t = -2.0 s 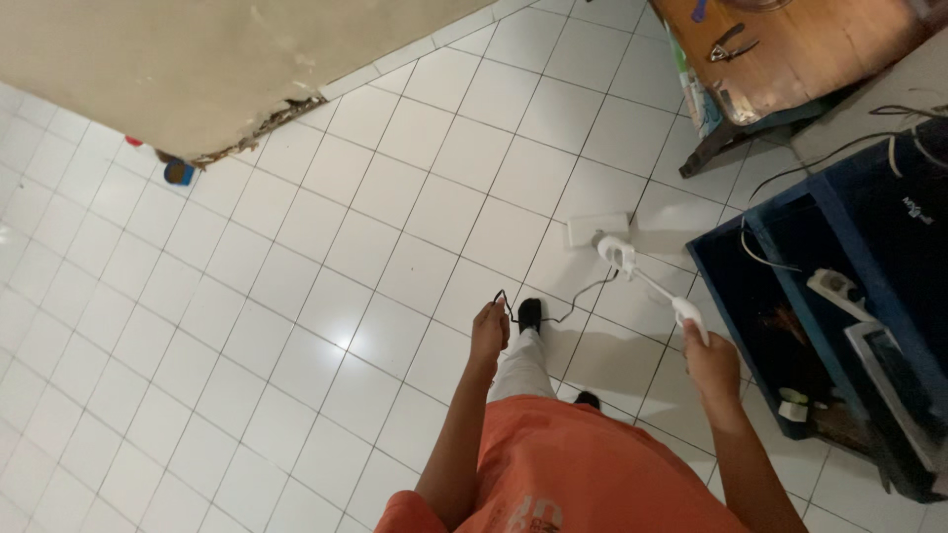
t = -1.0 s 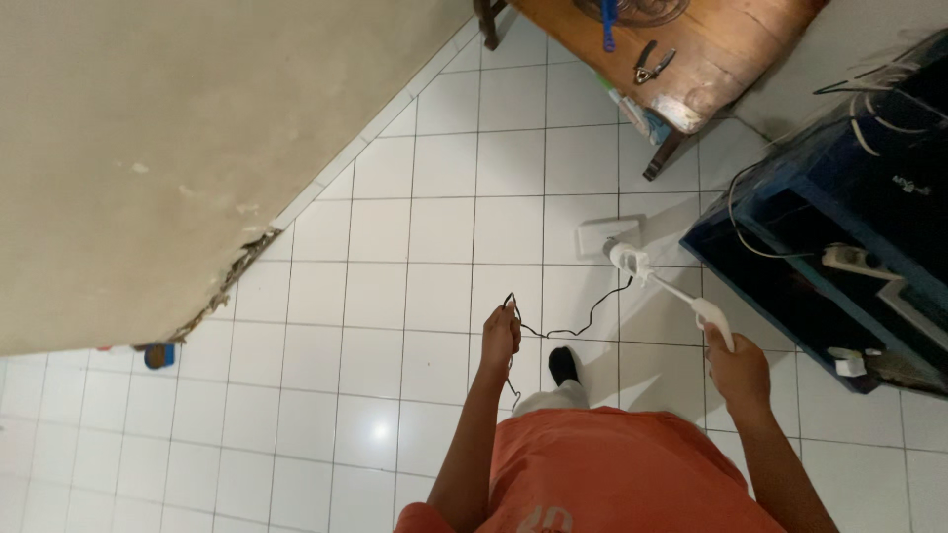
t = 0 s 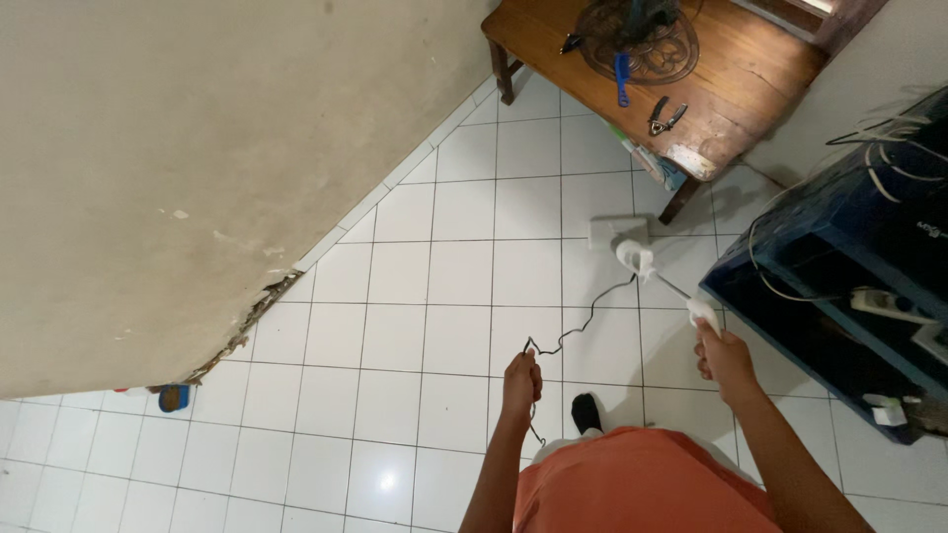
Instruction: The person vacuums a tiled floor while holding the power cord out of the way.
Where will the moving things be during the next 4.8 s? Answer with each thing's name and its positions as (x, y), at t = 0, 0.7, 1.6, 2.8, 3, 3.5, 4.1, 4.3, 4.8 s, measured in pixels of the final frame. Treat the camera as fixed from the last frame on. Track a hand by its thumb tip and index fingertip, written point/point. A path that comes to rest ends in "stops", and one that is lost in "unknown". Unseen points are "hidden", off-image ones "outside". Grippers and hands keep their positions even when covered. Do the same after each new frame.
white stick vacuum cleaner: (637, 259) (632, 171) (593, 96) (475, 32) (474, 37) (518, 46) (515, 75) (497, 91) (526, 67)
thin black vacuum power cord: (536, 345) (529, 260) (488, 192) (444, 126) (441, 128) (462, 130) (519, 154) (524, 158) (508, 153)
left hand: (531, 350)/(529, 372) (526, 273)/(523, 292) (479, 202)/(486, 216) (447, 136)/(454, 145) (446, 135)/(453, 144) (464, 135)/(474, 142) (526, 161)/(540, 167) (533, 165)/(547, 169) (513, 156)/(528, 162)
right hand: (699, 322)/(697, 342) (708, 207)/(715, 240) (673, 104)/(682, 128) (547, 15)/(563, 35) (548, 30)/(566, 47) outside (588, 14)/(599, 23) (580, 63)/(588, 73) (594, 17)/(603, 26)

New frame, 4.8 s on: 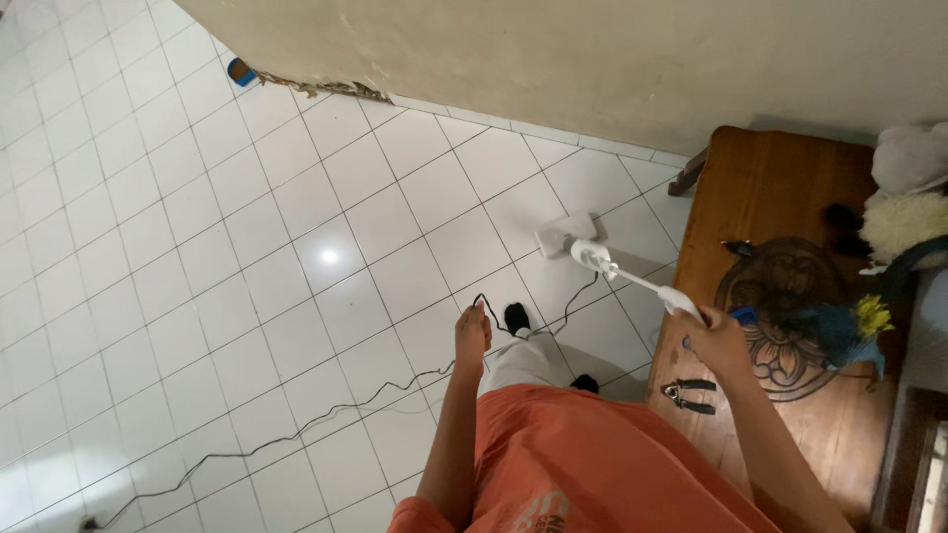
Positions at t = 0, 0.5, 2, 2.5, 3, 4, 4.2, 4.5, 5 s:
white stick vacuum cleaner: (594, 258) (555, 188) (456, 59) (530, 88) (534, 167) (494, 249) (491, 280) (461, 299) (379, 312)
thin black vacuum power cord: (480, 296) (461, 231) (473, 216) (477, 261) (484, 337) (484, 402) (479, 411) (460, 421) (393, 425)
left hand: (480, 302)/(478, 322) (463, 236)/(465, 254) (489, 184)/(503, 194) (486, 220)/(501, 225) (498, 305)/(516, 310) (510, 378)/(530, 380) (506, 384)/(526, 383) (491, 401)/(514, 399) (456, 399)/(474, 393)
right hand: (677, 310)/(683, 319) (631, 231)/(649, 235) (548, 48)/(568, 55) (627, 61)/(641, 73) (610, 117)/(626, 122) (554, 206)/(571, 205) (542, 222)/(565, 216) (512, 243)/(536, 236) (430, 265)/(453, 256)

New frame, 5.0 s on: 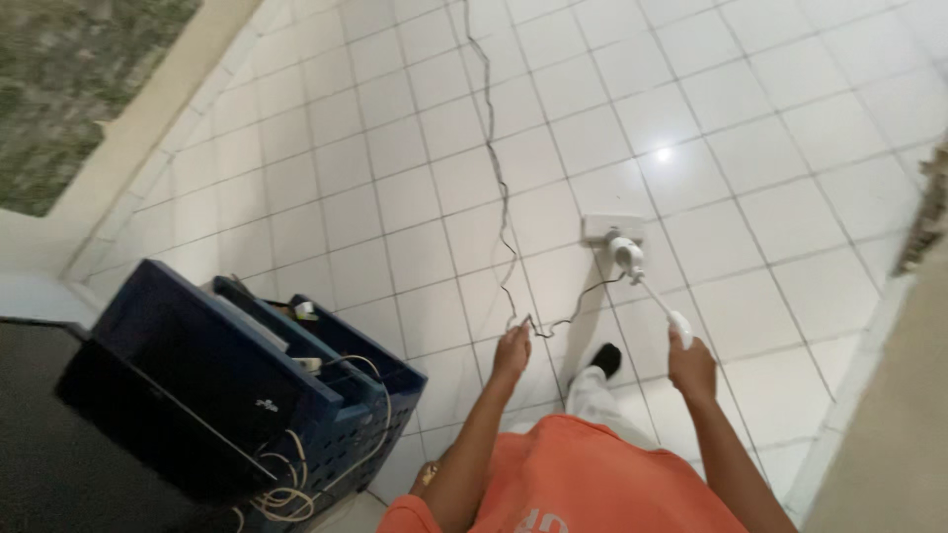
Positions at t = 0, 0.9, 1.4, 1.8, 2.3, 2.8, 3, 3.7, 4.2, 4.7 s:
white stick vacuum cleaner: (628, 258) (640, 169) (612, 154) (561, 107) (519, 67) (497, 99) (478, 103) (477, 119) (534, 174) (536, 182)
thin black vacuum power cord: (511, 259) (523, 177) (511, 146) (484, 107) (459, 90) (444, 101) (426, 113) (412, 128) (429, 154) (435, 173)
left hand: (525, 324)/(528, 343) (505, 232)/(512, 246) (507, 178)/(513, 195) (480, 137)/(485, 153) (440, 138)/(444, 152) (436, 132)/(437, 148) (433, 141)/(434, 155) (420, 164)/(428, 176) (441, 182)/(446, 200) (444, 202)/(448, 223)
right hand: (676, 324)/(681, 349) (707, 208)/(713, 228) (707, 194)/(721, 225) (632, 147)/(643, 175) (567, 120)/(578, 142) (574, 126)/(588, 145) (550, 130)/(564, 147) (553, 161)/(571, 181) (621, 206)/(628, 229) (601, 231)/(603, 246)

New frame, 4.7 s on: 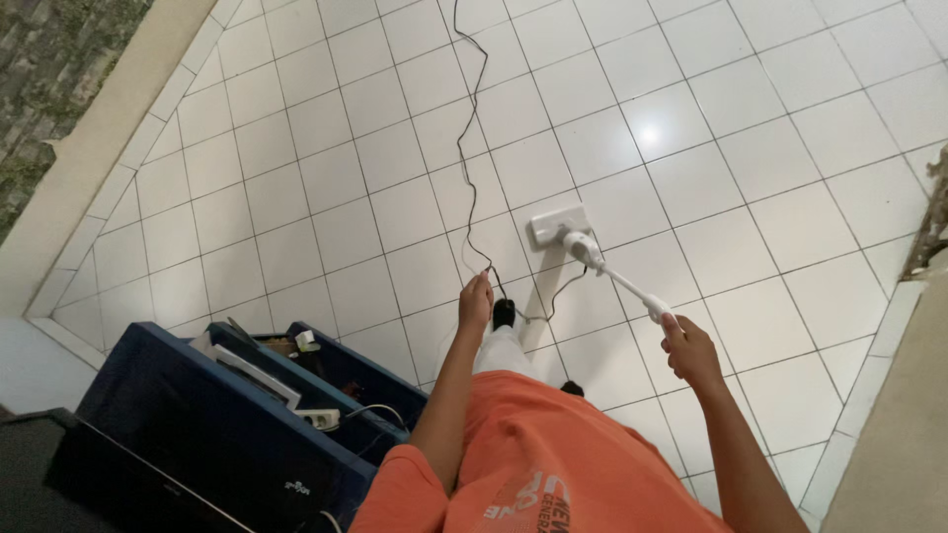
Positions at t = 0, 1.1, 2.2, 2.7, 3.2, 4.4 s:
white stick vacuum cleaner: (585, 252) (519, 140) outside outside outside outside
thin black vacuum power cord: (471, 240) (422, 126) (456, 8) outside outside outside
left hand: (482, 272)/(487, 296) (414, 168)/(419, 183) (459, 52)/(470, 65) (447, 2)/(458, 13) outside outside
right hand: (666, 315)/(662, 323) (593, 175)/(588, 206) (630, 46)/(629, 76) (597, 7)/(586, 32) (573, 6)/(569, 38) outside/(528, 17)

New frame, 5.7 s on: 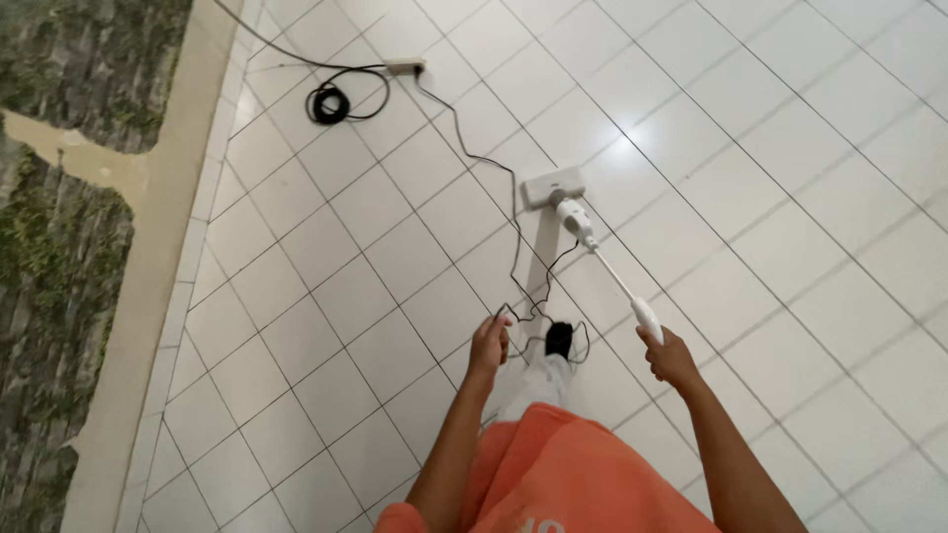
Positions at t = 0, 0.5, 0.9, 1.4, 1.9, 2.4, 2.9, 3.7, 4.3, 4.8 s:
white stick vacuum cleaner: (576, 221) (635, 396) (654, 451) (644, 411) (647, 355) (693, 475) (726, 420) (742, 205) (800, 144) (844, 67)
thin black vacuum power cord: (515, 278) (553, 381) (501, 428) (482, 412) (482, 429) (516, 392) (561, 374) (501, 279) (555, 226) (628, 210)
left hand: (500, 316)/(510, 326) (555, 404)/(560, 417) (547, 436)/(553, 448) (490, 428)/(496, 440) (507, 446)/(513, 456) (512, 400)/(518, 410) (555, 381)/(559, 396) (611, 245)/(607, 263) (680, 182)/(667, 200) (736, 148)/(726, 165)
right hand: (639, 325)/(644, 336) (721, 528)/outside outside (675, 521)/outside (676, 471)/(678, 479) outside (768, 524)/outside (777, 294)/(768, 321) (860, 217)/(849, 250) (910, 151)/(907, 173)

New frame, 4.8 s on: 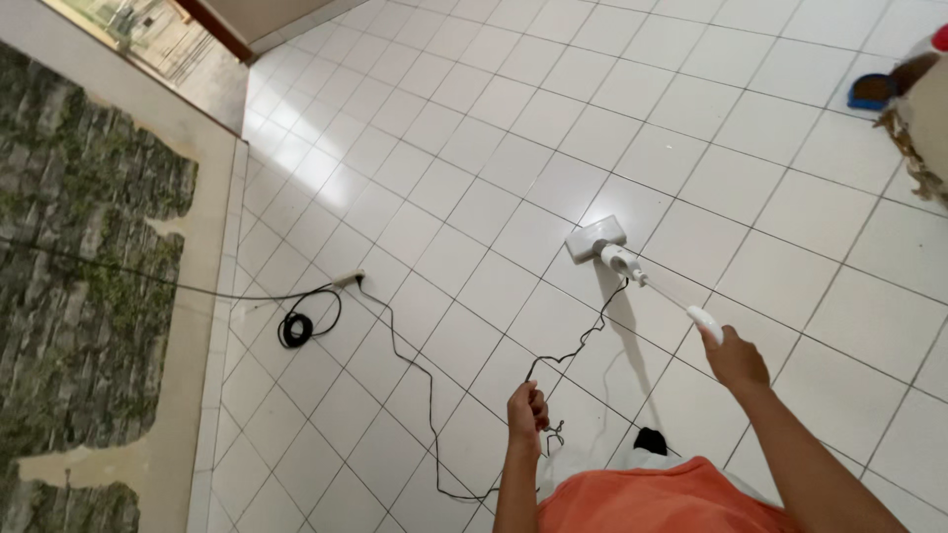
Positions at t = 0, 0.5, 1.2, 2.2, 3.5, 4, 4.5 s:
white stick vacuum cleaner: (622, 262) (703, 320) (658, 292) (715, 506) (840, 394) (947, 436) outside
thin black vacuum power cord: (440, 481) (465, 470) (447, 502) (566, 472) (672, 353) (797, 352) (839, 277)
left hand: (532, 382)/(525, 403) (567, 367)/(560, 384) (550, 400)/(544, 430) (557, 467)/(540, 491) (660, 349)/(651, 373) (781, 343)/(767, 368) (823, 272)/(816, 293)
right hand: (700, 327)/(719, 335) (806, 384)/(830, 414) (682, 385)/(678, 405) outside outside outside outside

